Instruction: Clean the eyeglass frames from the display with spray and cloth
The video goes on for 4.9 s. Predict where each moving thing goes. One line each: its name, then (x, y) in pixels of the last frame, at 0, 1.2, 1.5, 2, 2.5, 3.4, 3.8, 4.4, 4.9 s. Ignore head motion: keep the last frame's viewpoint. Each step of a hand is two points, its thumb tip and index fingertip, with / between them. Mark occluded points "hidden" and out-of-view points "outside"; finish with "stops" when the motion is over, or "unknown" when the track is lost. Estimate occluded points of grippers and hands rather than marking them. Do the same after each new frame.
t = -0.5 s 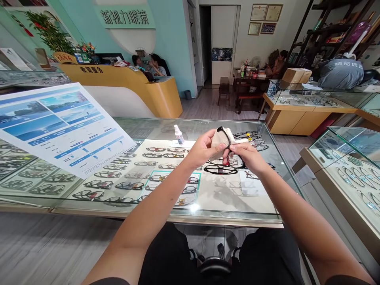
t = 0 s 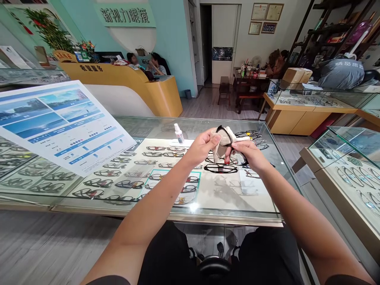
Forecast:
black thick-rimmed eyeglasses: (229, 144) (226, 145) (236, 138) (238, 134) (236, 137) (233, 137) (236, 136) (233, 138) (236, 136)
beige cleaning cloth: (223, 141) (220, 139) (220, 138) (227, 153) (229, 152) (226, 155) (231, 152) (230, 159) (234, 155)
left hand: (224, 137)/(222, 141) (216, 128)/(220, 140) (215, 127)/(218, 138) (230, 140)/(229, 153) (235, 151)/(233, 154) (228, 139)/(231, 143) (235, 150)/(237, 142) (232, 142)/(233, 142) (231, 143)/(232, 149)
right hand: (229, 145)/(225, 157) (225, 146)/(219, 159) (238, 137)/(228, 146) (240, 134)/(228, 139) (237, 135)/(227, 142) (233, 138)/(219, 140) (237, 135)/(229, 139) (233, 138)/(221, 142) (238, 134)/(227, 136)

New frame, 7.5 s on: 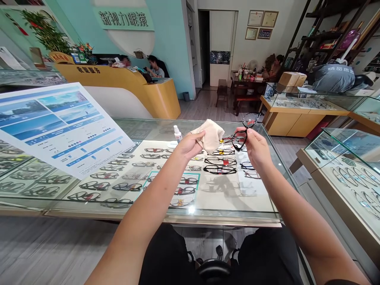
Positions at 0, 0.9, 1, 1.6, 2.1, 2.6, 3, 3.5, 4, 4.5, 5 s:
black thick-rimmed eyeglasses: (245, 130) (234, 139) (230, 143) (226, 150) (228, 146) (243, 133) (243, 133) (236, 147) (236, 146) (222, 128) (224, 131)
beige cleaning cloth: (208, 135) (215, 140) (215, 145) (212, 156) (215, 159) (207, 147) (197, 144) hidden hidden hidden hidden
left hand: (208, 133)/(208, 128) (222, 146)/(221, 136) (227, 148)/(224, 139) (229, 154)/(224, 143) (225, 157)/(227, 146) (206, 131)/(206, 126) (194, 138)/(196, 128) (229, 153)/(226, 125) (230, 152)/(222, 131) (218, 135)/(201, 121) (222, 138)/(202, 125)
right hand: (246, 129)/(237, 130) (235, 140)/(224, 144) (230, 146)/(219, 151) (226, 152)/(218, 158) (228, 148)/(219, 154) (244, 131)/(235, 133) (244, 132)/(234, 136) (236, 144)/(234, 156) (248, 136)/(242, 144) (237, 140)/(246, 126) (235, 139)/(244, 127)

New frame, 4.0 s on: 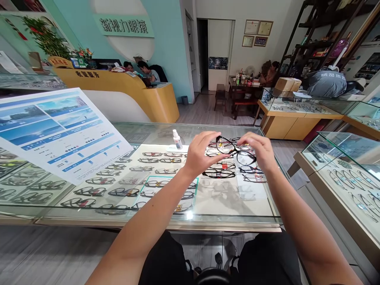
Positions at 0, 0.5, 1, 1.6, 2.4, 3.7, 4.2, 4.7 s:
black thick-rimmed eyeglasses: (235, 150) (221, 132) (223, 135) (227, 131) stops
left hand: (229, 156)/(221, 135) (217, 140)/(201, 126) (221, 143)/(202, 129) (217, 143)/(202, 124) (215, 138)/(202, 126) (215, 138)/(205, 126) (219, 144)/(205, 128) (216, 140)/(204, 124)
right hand: (246, 141)/(240, 148) (236, 144)/(244, 131) (234, 143)/(243, 131) (239, 140)/(248, 127) (239, 139)/(245, 127) (240, 138)/(246, 125) (238, 140)/(247, 123) (238, 142)/(249, 123)

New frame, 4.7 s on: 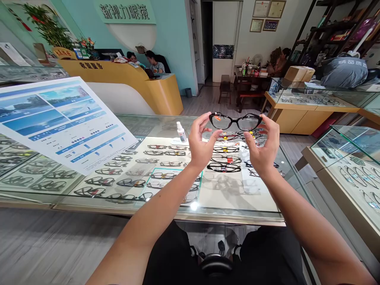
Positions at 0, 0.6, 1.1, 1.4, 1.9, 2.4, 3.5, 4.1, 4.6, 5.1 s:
right hand: (246, 135)/(260, 115) (246, 135)/(259, 113) (246, 135)/(257, 114) (246, 134)/(256, 115) (248, 133)/(255, 116) (250, 132)/(257, 116) (252, 128)/(251, 117) (253, 126)/(250, 123) stops

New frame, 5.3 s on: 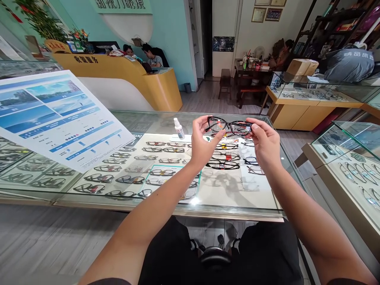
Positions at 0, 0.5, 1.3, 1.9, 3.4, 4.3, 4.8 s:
black thick-rimmed eyeglasses: (229, 126) (231, 127) (229, 133) (231, 136) (270, 146) (267, 150) (267, 150)
thin-rimmed eyeglasses: hidden hidden hidden hidden hidden (261, 141) (256, 133)
left hand: (226, 133)/(209, 118) (228, 134)/(210, 117) (231, 142)/(219, 121) (230, 140)/(218, 120) (262, 147)/(259, 146) (257, 141)/(256, 140) (254, 133)/(249, 136)
right hand: (251, 124)/(245, 120) (253, 126)/(247, 120) (235, 136)/(234, 142) (233, 136)/(232, 141) (299, 120)/(299, 127) (293, 113)/(288, 126) (293, 111)/(288, 126)

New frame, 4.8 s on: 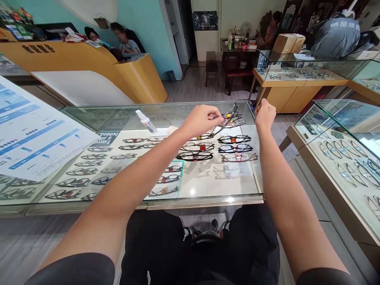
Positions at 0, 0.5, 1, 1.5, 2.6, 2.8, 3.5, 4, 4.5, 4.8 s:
thin-rimmed eyeglasses: (226, 120) (188, 122) (187, 123) (190, 125) (189, 124) (187, 122) (186, 122) (186, 123) (183, 121) (170, 115)
left hand: (223, 121)/(219, 124) (186, 124)/(186, 128) (185, 127)/(186, 130) (186, 127)/(187, 131) (186, 128)/(187, 130) (183, 125)/(184, 128) (183, 125)/(186, 128) (183, 124)/(185, 127) (181, 124)/(184, 126) (169, 115)/(173, 120)
right hand: (265, 93)/(262, 110) (205, 115)/(213, 133) (198, 122)/(202, 135) (201, 138)/(205, 127) (189, 135)/(195, 135) (196, 129)/(201, 130) (208, 118)/(209, 114) (198, 132)/(194, 125) (199, 134)/(200, 130) (199, 133)/(204, 134)

